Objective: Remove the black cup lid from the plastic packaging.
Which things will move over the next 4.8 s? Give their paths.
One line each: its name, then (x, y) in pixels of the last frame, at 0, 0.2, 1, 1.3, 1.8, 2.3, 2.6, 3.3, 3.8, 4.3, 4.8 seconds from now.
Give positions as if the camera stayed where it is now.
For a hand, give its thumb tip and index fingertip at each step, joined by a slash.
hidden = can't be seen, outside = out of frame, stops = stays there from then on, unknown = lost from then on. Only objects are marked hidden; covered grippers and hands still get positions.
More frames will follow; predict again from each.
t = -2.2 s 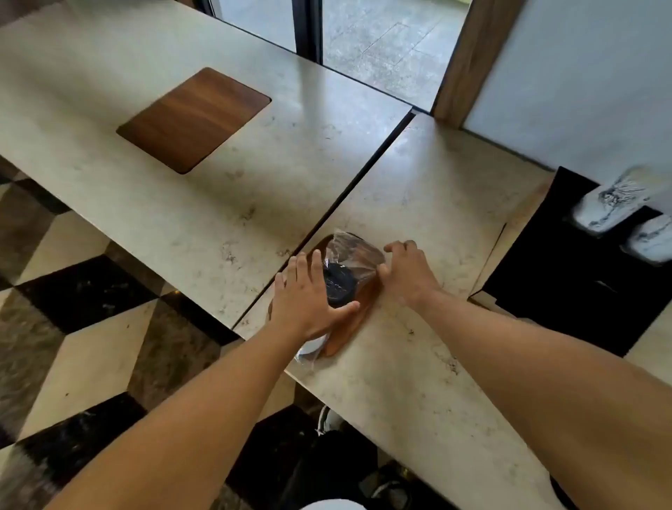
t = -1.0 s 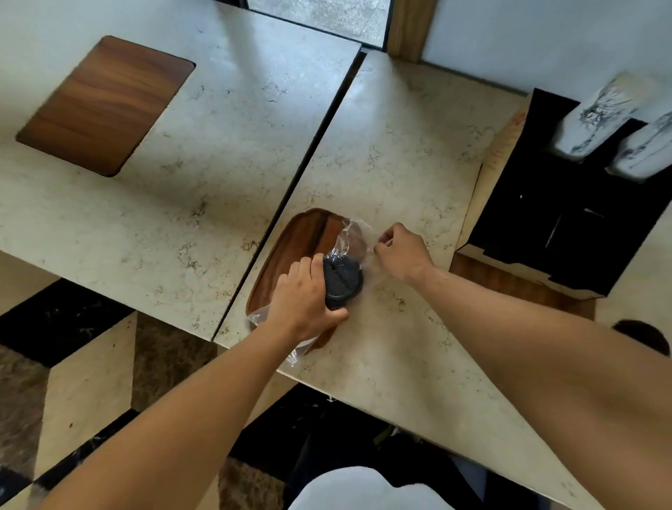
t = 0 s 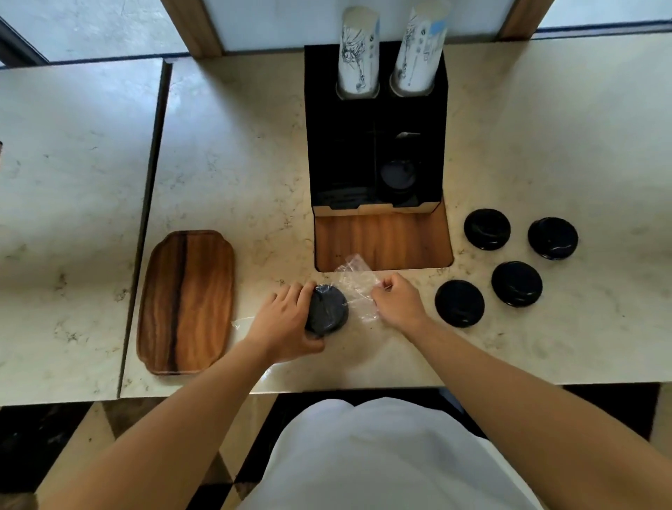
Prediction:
left hand: (324, 343)/(311, 285) (322, 347)/(312, 287) (363, 318)/(337, 272) (357, 317)/(335, 280) (355, 318)/(335, 282) (357, 319)/(335, 283) (356, 319)/(336, 282) (360, 317)/(338, 279) (362, 317)/(339, 276) (363, 317)/(340, 267) (337, 336)/(308, 280)
right hand: (375, 289)/(375, 289) (376, 296)/(379, 298) (364, 295)/(371, 288) (365, 298)/(372, 299) (363, 308)/(371, 308) (362, 309)/(369, 306) (374, 306)/(385, 311) (409, 284)/(414, 292) (382, 279)/(375, 274) (378, 272)/(371, 270) (377, 287)/(365, 285)

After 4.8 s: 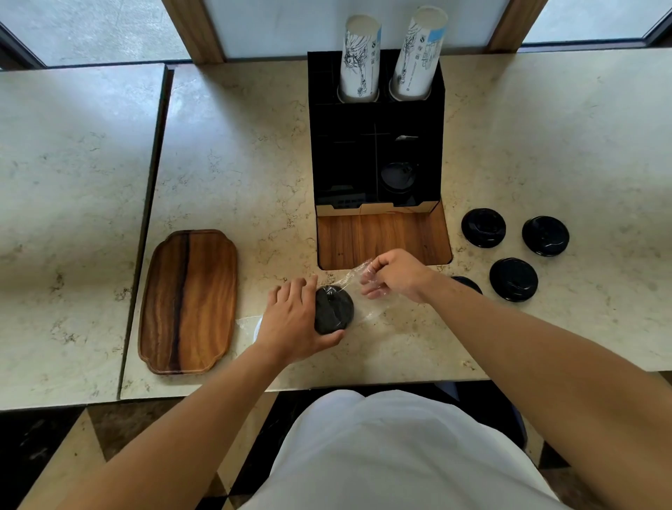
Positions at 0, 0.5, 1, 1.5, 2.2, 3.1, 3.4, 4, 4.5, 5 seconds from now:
matte black cup lid stack: (331, 309) (329, 309) (327, 309) (326, 308) (340, 300) (360, 295) (357, 297) (374, 301) (387, 304) (400, 310)
left hand: (343, 331)/(312, 277) (336, 333)/(303, 298) (336, 333)/(302, 297) (334, 331)/(302, 297) (329, 325)/(309, 296) (323, 317)/(315, 285) (320, 316)/(321, 283) (324, 320)/(313, 291) (320, 321)/(311, 299) (318, 322)/(308, 302)
right hand: (380, 283)/(369, 281) (359, 297)/(356, 296) (348, 309)/(346, 301) (345, 307)/(344, 299) (347, 286)/(348, 284) (373, 298)/(370, 277) (362, 287)/(364, 281) (381, 293)/(378, 282) (389, 292)/(392, 286) (411, 302)/(416, 302)

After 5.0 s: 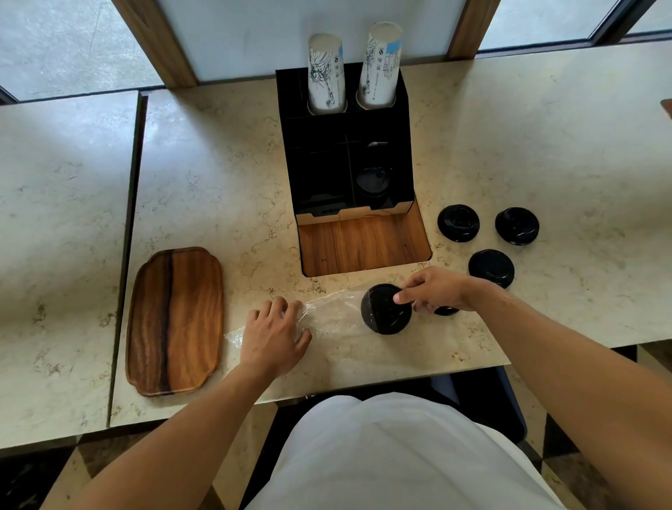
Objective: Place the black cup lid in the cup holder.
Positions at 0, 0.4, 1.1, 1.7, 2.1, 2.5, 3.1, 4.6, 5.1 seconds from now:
clear plastic bag: (317, 318) (321, 306) (310, 286) (310, 277) stops
matte black cup lid stack: (385, 308) (391, 245) (392, 182) (374, 168) (371, 170) (372, 171) stops
left hand: (307, 328)/(296, 310) (306, 316)/(289, 305) (300, 298)/(285, 295) (300, 293)/(284, 291) stops
right hand: (395, 299)/(400, 300) (412, 244)/(406, 254) (408, 176)/(408, 179) (391, 148)/(392, 154) (389, 149)/(387, 160) (388, 151)/(386, 162) (392, 166)/(392, 180) (378, 169)/(385, 182) (381, 169)/(390, 183)

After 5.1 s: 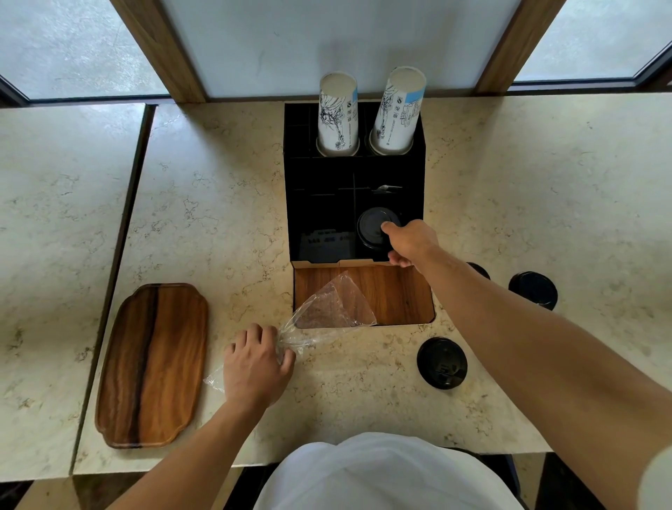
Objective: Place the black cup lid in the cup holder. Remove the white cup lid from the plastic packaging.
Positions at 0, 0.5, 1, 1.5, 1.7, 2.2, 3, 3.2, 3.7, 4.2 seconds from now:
clear plastic bag: (298, 328) (299, 329) (297, 344) (293, 359) (294, 362) (300, 363) (299, 363) (300, 363) (307, 363) (314, 355)
white cup lid stack: hidden hidden hidden (266, 383) (267, 385) (266, 386) (270, 380) (272, 381) (275, 376) (288, 365)
left hand: (289, 349)/(272, 343) (288, 349)/(272, 341) (306, 360)/(285, 333) (287, 411)/(247, 355) (283, 418)/(247, 362) (276, 424)/(246, 367) (290, 410)/(259, 354) (291, 409)/(260, 354) (284, 411)/(257, 353) (256, 401)/(259, 377)
right hand: (388, 221)/(396, 239) (414, 245)/(406, 255) (350, 324)/(339, 322) (341, 352)/(307, 347) (317, 364)/(293, 362) (296, 370)/(285, 367) (272, 378)/(282, 378) (280, 375)/(285, 378) (293, 366)/(289, 371) (304, 350)/(298, 353)

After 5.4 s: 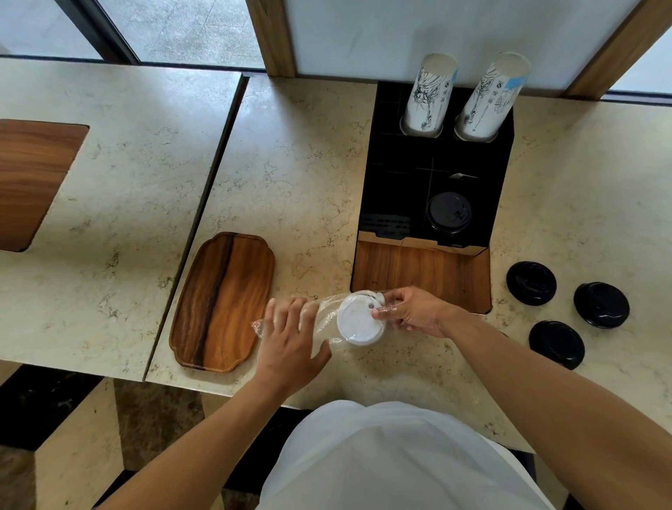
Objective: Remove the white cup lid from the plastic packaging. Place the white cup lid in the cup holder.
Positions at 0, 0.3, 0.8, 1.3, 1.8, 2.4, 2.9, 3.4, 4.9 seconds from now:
clear plastic bag: (326, 319) (319, 320) (323, 324) (304, 335) (296, 325) (313, 320) stops
white cup lid stack: (361, 319) (363, 313) (385, 305) (396, 275) (385, 283) (377, 281) (388, 258) (392, 208) (388, 207)
left hand: (328, 342)/(316, 311) (332, 339)/(327, 319) (331, 346)/(319, 322) (321, 334)/(301, 315) (306, 322)/(285, 317) (363, 282)/(355, 285) (371, 257)/(363, 257) (373, 210)/(381, 205) unknown
right hand: (371, 317)/(372, 309) (373, 309)/(377, 303) (385, 292)/(393, 295) (403, 265)/(407, 276) (392, 281)/(397, 279) (390, 281)/(391, 282) (401, 261)/(401, 268) (406, 212)/(417, 213) (404, 214)/(401, 218)

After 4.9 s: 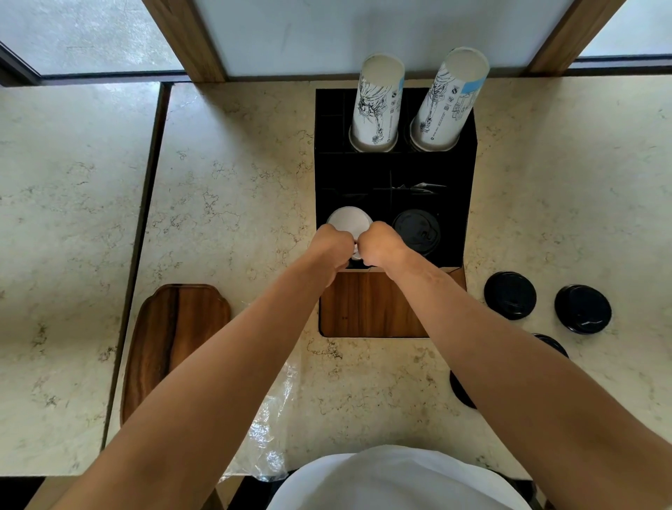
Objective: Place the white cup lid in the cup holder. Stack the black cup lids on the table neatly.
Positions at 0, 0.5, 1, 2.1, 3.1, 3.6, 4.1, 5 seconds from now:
glossy black cup lid: (464, 388) (464, 388) (464, 388) (485, 388) (473, 367) (465, 368) (454, 367) (450, 351)
glossy black cup lid: (549, 348) (549, 348) (549, 348) (549, 348) (549, 348) (534, 354) (461, 366) (441, 339)
right hand: (366, 240)/(365, 242) (377, 234)/(375, 243) (418, 268)/(418, 266) (494, 383)/(508, 380) (522, 367)/(540, 359) (516, 366)/(550, 352) (447, 392)/(468, 355) (493, 331)/(496, 311)

